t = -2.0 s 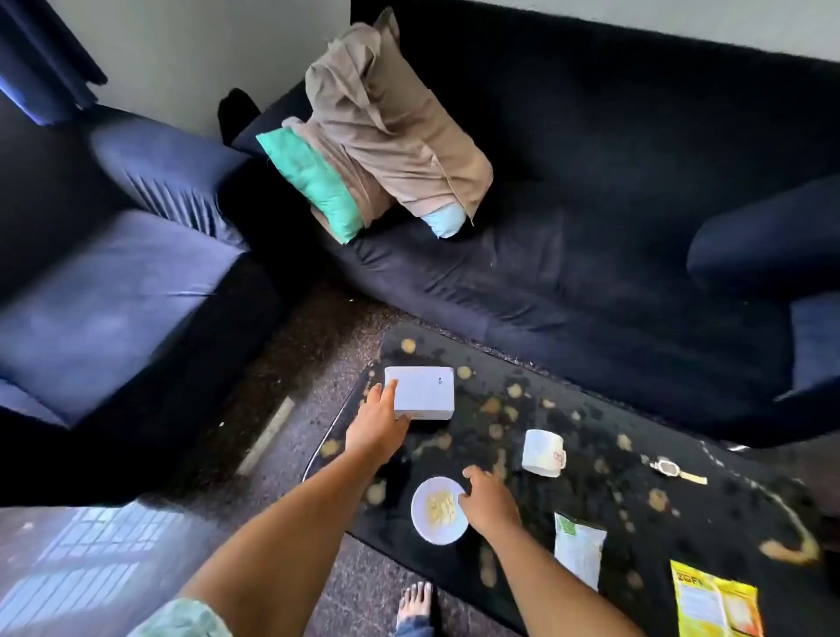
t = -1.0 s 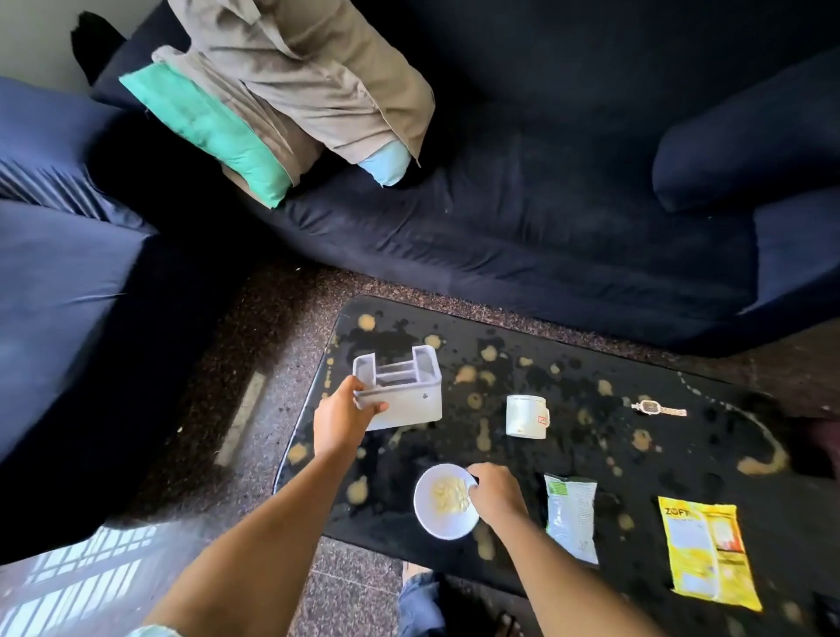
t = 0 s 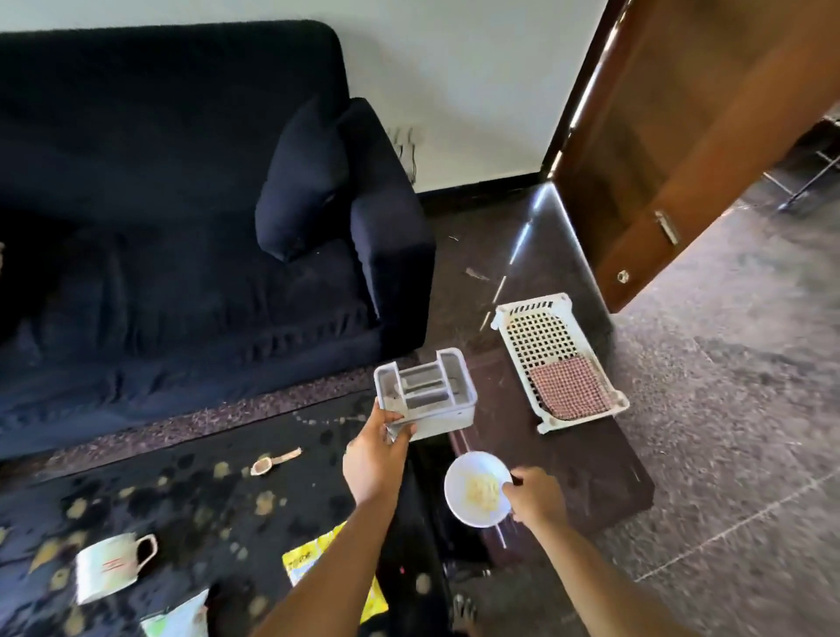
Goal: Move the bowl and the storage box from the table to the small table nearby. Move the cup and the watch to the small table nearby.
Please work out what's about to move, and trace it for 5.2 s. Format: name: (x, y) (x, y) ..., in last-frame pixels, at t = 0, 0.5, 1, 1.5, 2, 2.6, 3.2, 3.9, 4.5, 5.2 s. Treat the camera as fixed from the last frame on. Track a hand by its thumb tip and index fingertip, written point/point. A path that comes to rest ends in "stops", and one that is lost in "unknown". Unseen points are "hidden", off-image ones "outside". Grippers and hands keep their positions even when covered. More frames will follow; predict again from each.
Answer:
white plastic storage box: (427, 395) (493, 376) (484, 379) stops
white bowl with food: (478, 489) (517, 462) (513, 442) (510, 435) stops
white mug: (109, 566) (109, 566) (109, 566) (109, 566) (109, 566) (109, 559) (134, 554) (490, 523) (524, 498) (526, 494)
rose gold wristwatch: (268, 464) (268, 464) (268, 464) (268, 464) (268, 464) (256, 472) (269, 469) (555, 519) (558, 491) (562, 488)
left hand: (411, 425)/(398, 423) (484, 407)/(468, 386) (457, 395)/(445, 389) (427, 419)/(425, 422) (132, 581)/(117, 574) (130, 558)/(73, 557) (162, 571)/(122, 533) (514, 558)/(479, 502) (534, 530)/(514, 477) (535, 524)/(502, 467)
right hand: (506, 490)/(505, 477) (546, 474)/(541, 474) (531, 458)/(531, 459) (534, 456)/(529, 485) (283, 518)/(278, 515) (267, 471)/(262, 463) (272, 475)/(278, 470) (552, 500)/(547, 511) (550, 469)/(555, 477) (581, 487)/(568, 469)

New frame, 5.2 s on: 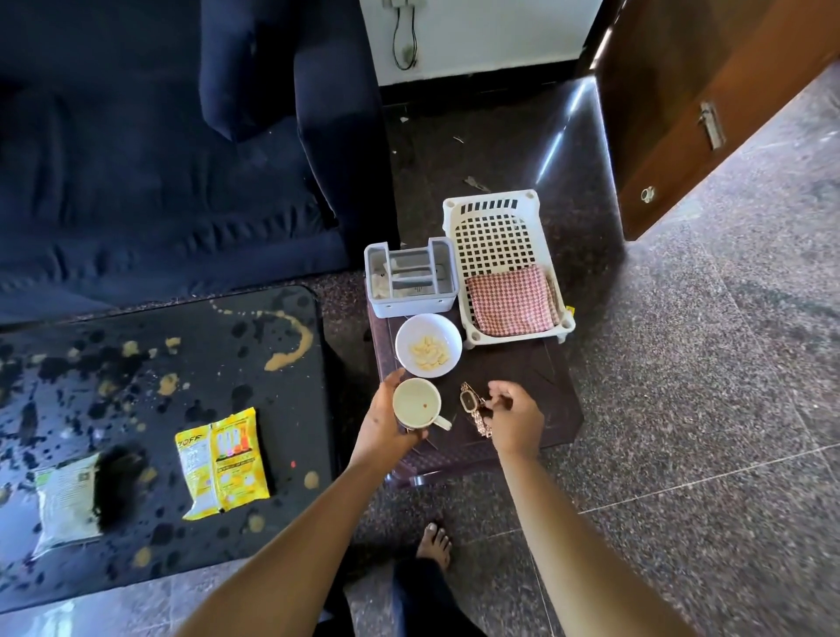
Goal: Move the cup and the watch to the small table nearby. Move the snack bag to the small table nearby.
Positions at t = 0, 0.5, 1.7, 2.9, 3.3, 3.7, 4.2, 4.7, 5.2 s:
green and white snack bag: (67, 503) (67, 503) (70, 495) (250, 438) (439, 405) (446, 422) (512, 398) (525, 383) (532, 388)
yellow Zoff snack bag: (222, 464) (222, 464) (230, 463) (434, 410) (526, 382) (521, 394) (525, 407) stops
left hand: (427, 436)/(404, 374) (426, 435)/(410, 382) (57, 501)/(21, 485) (243, 431)/(232, 422) (420, 388)/(435, 390) (427, 409)/(442, 402) (502, 390)/(509, 380) (516, 406)/(489, 365) (530, 393)/(514, 342)
right hand: (497, 407)/(486, 387) (461, 408)/(467, 390) (220, 460)/(252, 430) (409, 432)/(411, 413) (547, 413)/(532, 369) (498, 446)/(516, 370) (550, 402)/(519, 437) (550, 396)/(565, 371) (558, 378)/(569, 344)

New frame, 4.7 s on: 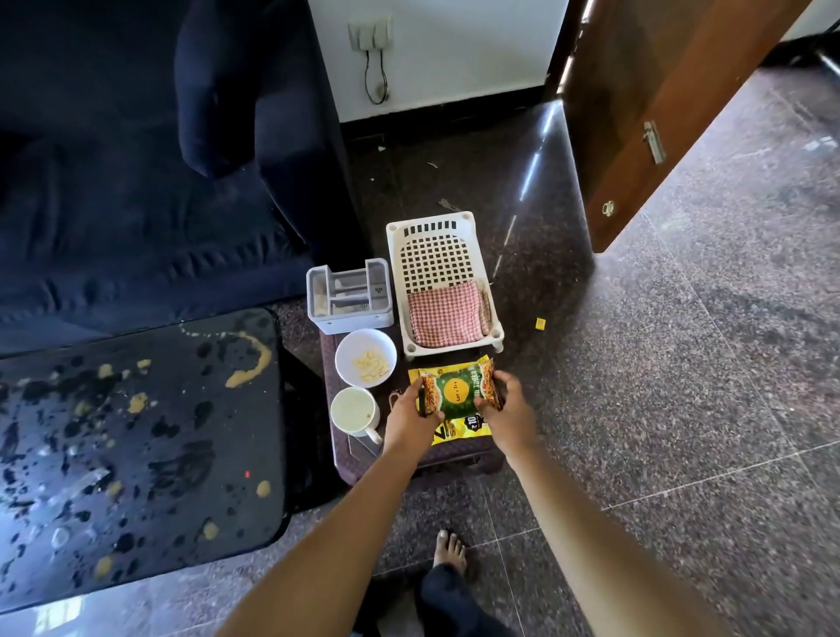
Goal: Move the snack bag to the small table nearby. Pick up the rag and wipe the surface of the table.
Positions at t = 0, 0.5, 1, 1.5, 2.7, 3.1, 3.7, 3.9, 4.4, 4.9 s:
red checkered rag: (446, 314) (446, 314) (440, 315) (439, 317) (207, 418) (181, 428) (247, 335) stops
left hand: (441, 411)/(419, 374) (451, 398)/(437, 351) (416, 361)/(403, 330) (423, 360)/(412, 330) (182, 419)/(190, 410) (144, 425)/(156, 420) (187, 374)/(173, 345) (195, 379)/(171, 341) (199, 382)/(182, 341) (200, 382)/(184, 342)
right hand: (473, 401)/(490, 377) (480, 383)/(490, 351) (444, 326)/(446, 278) (445, 321)/(435, 279) (181, 394)/(225, 386) (185, 391)/(221, 389) (254, 308)/(276, 301) (252, 315)/(271, 296) (220, 335)/(242, 313) (217, 328)/(242, 304)

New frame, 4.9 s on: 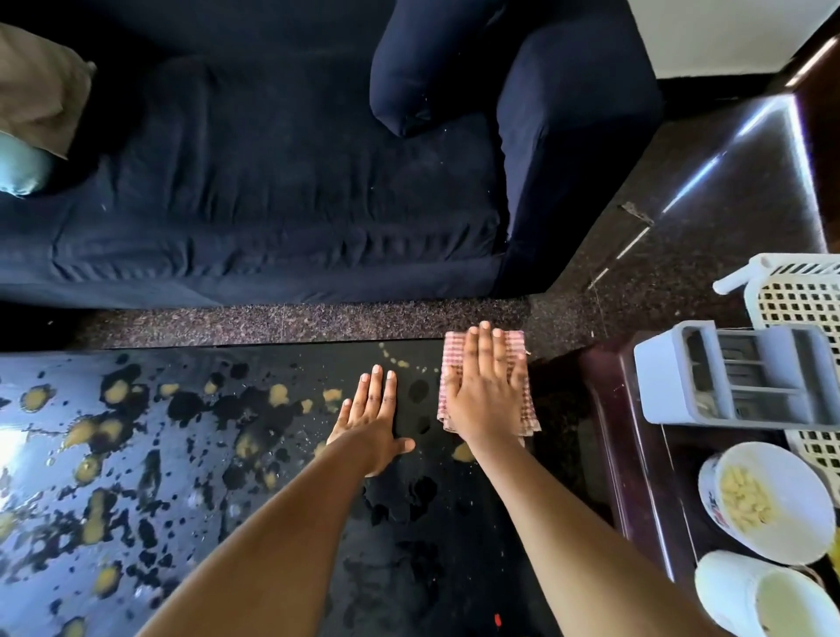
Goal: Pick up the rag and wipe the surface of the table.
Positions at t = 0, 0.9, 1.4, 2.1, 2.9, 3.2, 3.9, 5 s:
red checkered rag: (486, 381) (481, 379) (468, 376) (505, 424) (482, 466) (468, 489) (501, 514) (480, 561)
left hand: (409, 438)/(387, 372) (411, 438)/(388, 372) (412, 438)/(389, 372) (411, 438)/(389, 373) (399, 487)/(392, 380) (398, 487)/(393, 378) (401, 485)/(393, 378) (401, 478)/(390, 386)
right hand: (450, 368)/(475, 331) (442, 365)/(466, 327) (432, 368)/(452, 325) (468, 413)/(480, 372) (445, 458)/(457, 415) (430, 476)/(445, 431) (458, 503)/(474, 454) (435, 545)/(457, 491)

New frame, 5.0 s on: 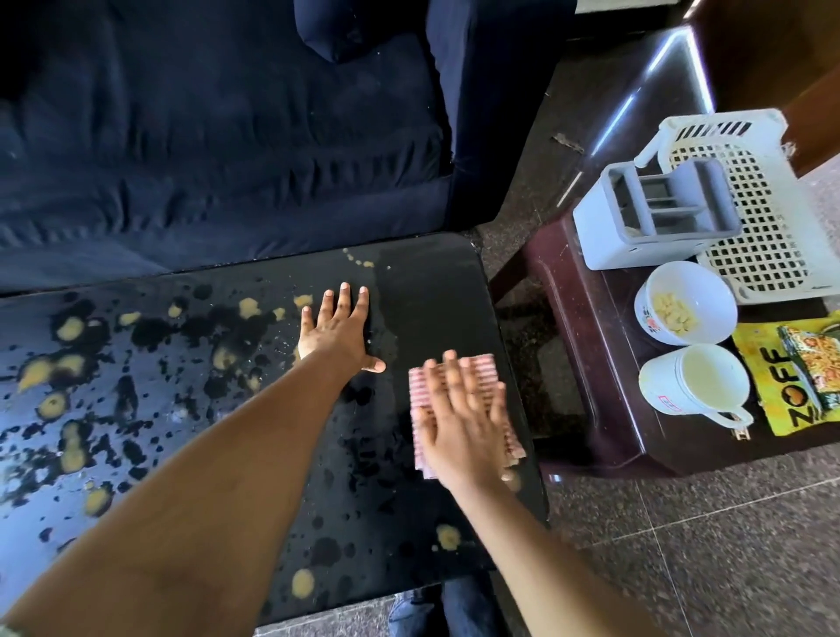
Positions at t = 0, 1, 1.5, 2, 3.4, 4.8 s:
red checkered rag: (462, 414) (463, 468) (460, 499) (464, 525) (483, 506) (342, 276)
left hand: (381, 365)/(358, 284) (387, 509)/(366, 423) (388, 508)/(366, 424) (388, 509)/(366, 425) (387, 505)/(363, 422) (279, 299)/(274, 257)
right hand: (421, 408)/(434, 362) (419, 471)/(426, 419) (414, 509)/(416, 452) (417, 537)/(418, 480) (436, 504)/(446, 449) (301, 275)/(310, 233)

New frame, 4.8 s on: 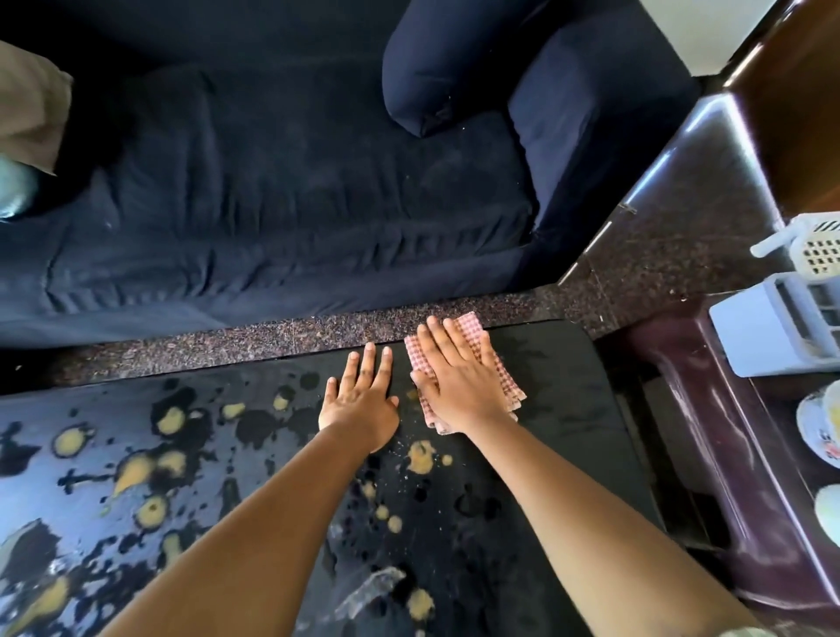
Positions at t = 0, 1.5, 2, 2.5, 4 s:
red checkered rag: (461, 370) (504, 384) (510, 421) (515, 449) (509, 509)
left hand: (390, 392)/(383, 344) (391, 387)/(385, 345) (390, 389)/(384, 347) (394, 388)/(385, 346) (370, 617)/(350, 550)
right hand: (418, 368)/(425, 322) (463, 366)/(477, 326) (472, 402)/(488, 359) (474, 434)/(489, 395) (460, 498)/(473, 442)

